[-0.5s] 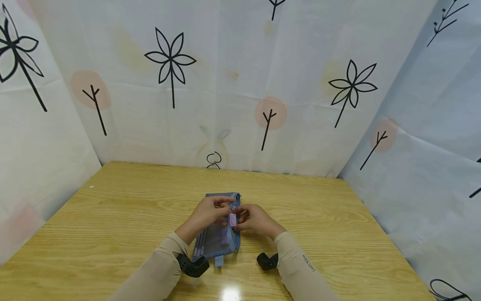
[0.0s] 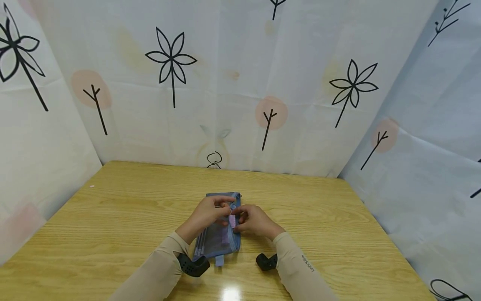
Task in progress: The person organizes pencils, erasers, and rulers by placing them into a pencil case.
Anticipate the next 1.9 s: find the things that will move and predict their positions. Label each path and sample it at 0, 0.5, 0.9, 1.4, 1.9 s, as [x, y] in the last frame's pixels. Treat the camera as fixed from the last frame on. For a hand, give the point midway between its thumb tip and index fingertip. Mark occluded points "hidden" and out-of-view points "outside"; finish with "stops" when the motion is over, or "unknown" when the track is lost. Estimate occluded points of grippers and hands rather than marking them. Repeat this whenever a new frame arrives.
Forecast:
right hand: [230, 223] [230, 223] [229, 224] [230, 223] [242, 209]

